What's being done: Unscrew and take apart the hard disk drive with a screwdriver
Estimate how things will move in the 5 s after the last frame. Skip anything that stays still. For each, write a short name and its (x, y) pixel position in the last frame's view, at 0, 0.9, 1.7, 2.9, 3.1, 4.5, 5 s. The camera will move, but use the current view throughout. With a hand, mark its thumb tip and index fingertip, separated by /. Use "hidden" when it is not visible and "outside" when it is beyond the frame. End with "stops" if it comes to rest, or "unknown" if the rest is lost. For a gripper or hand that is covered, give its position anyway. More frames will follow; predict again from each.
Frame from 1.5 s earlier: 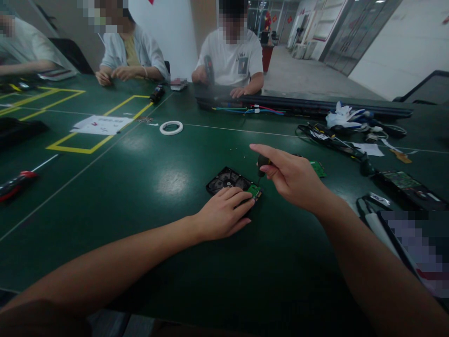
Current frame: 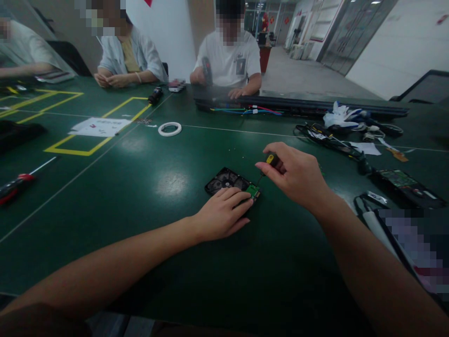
right hand: (261, 165)/(264, 156) (267, 161)/(263, 154) (269, 161)/(263, 152) (267, 160)/(269, 143) (267, 159)/(270, 144) (273, 158)/(268, 143) (270, 157)/(268, 141)

